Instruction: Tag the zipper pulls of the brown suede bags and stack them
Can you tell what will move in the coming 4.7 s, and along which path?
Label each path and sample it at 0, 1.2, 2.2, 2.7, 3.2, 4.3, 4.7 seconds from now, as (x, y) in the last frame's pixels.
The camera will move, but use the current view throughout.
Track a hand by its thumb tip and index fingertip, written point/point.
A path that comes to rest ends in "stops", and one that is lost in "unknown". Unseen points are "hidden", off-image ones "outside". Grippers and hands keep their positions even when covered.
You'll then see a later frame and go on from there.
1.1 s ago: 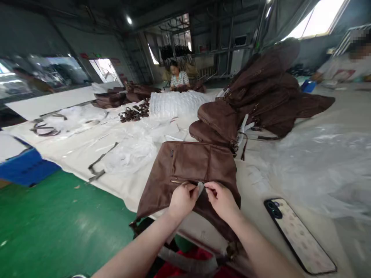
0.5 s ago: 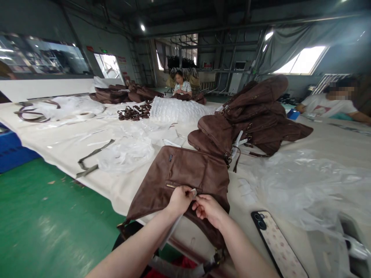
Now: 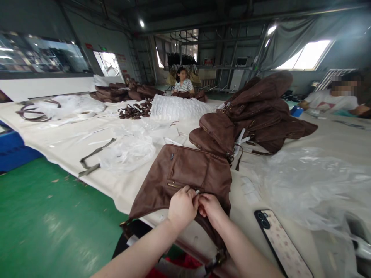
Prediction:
white paper zipper wrap: (197, 192) (198, 194) (196, 193) (196, 194) (195, 195) (195, 197) (198, 201)
right hand: (196, 195)/(197, 203) (197, 194)/(196, 201) outside/(370, 267) outside unknown

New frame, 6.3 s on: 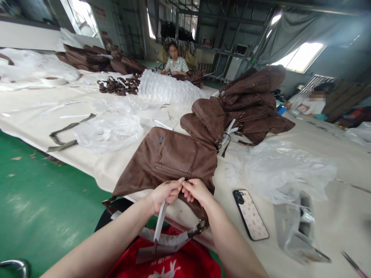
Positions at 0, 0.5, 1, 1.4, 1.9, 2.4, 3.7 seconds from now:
brown suede bag: (173, 162) (173, 162) (173, 162) (173, 162) (173, 162) (175, 169) (149, 138)
left hand: (183, 179)/(179, 189) (185, 183)/(181, 194) (184, 182)/(180, 192) (184, 182)/(180, 193) (158, 174)/(159, 177) (121, 170)/(122, 172) (179, 139)/(178, 133)
right hand: (180, 180)/(183, 191) (237, 203)/(244, 195) (240, 207)/(247, 196) (240, 200)/(247, 191) (236, 205)/(243, 195) (205, 209)/(207, 202) (217, 206)/(215, 201)

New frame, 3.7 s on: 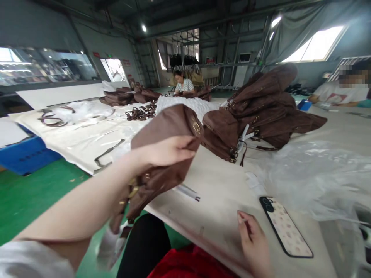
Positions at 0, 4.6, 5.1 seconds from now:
brown suede bag: (165, 154) (361, 129) (361, 129)
brown suede bag: (222, 126) hidden (182, 190)
right hand: (241, 221)/(239, 216) (265, 209)/(274, 200) (266, 206)/(273, 199)

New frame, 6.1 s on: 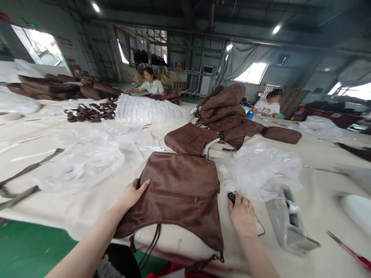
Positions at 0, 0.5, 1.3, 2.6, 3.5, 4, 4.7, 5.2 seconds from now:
small white paper tag: hidden hidden (204, 202) (180, 214) (186, 210) (186, 211) (183, 208) (182, 204)
left hand: (149, 180)/(143, 183) (183, 226)/(186, 197) (185, 221)/(188, 211) (181, 210)/(180, 216) (185, 210)/(189, 214) (182, 210)/(189, 212) (183, 209)/(188, 212) (180, 206)/(182, 209)
right hand: (234, 201)/(238, 195) (230, 192)/(229, 190) (212, 206)/(208, 207) (192, 212)/(190, 216) (192, 214)/(189, 214) (188, 209)/(187, 212) (187, 208)/(184, 213) (182, 205)/(182, 209)

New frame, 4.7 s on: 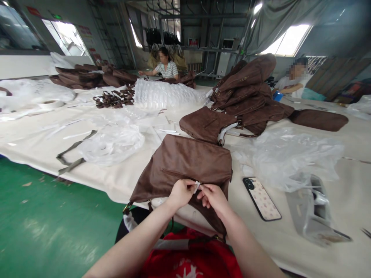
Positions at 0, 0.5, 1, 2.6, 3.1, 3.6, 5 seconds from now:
left hand: (196, 186)/(201, 189) (194, 183)/(196, 187) (192, 192)/(196, 187) (196, 187)/(194, 189) (190, 189)/(191, 183) (191, 190)/(193, 185) (194, 192)/(195, 193)

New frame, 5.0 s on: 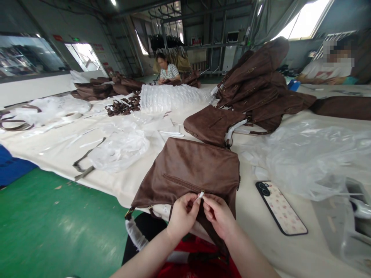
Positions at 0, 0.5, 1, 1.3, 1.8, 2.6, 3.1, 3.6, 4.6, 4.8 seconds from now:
small white paper tag: (201, 195) (200, 194) (201, 196) (206, 197) (211, 192) (211, 187) (209, 185) hidden hidden hidden
left hand: (199, 200)/(201, 201) (197, 199)/(202, 194) (194, 200)/(199, 195) (206, 191)/(202, 187) (207, 188)/(205, 189) (208, 187)/(205, 186) (205, 183)/(206, 181) (205, 184)/(208, 178) (179, 194)/(174, 168) (179, 194)/(174, 168)
right hand: (203, 196)/(204, 203) (201, 197)/(201, 202) (200, 197)/(203, 205) (208, 203)/(205, 204) (214, 194)/(211, 197) (214, 193)/(213, 192) (214, 195)/(212, 197) (213, 196)/(210, 199) (205, 188)/(200, 189) (207, 187)/(204, 190)

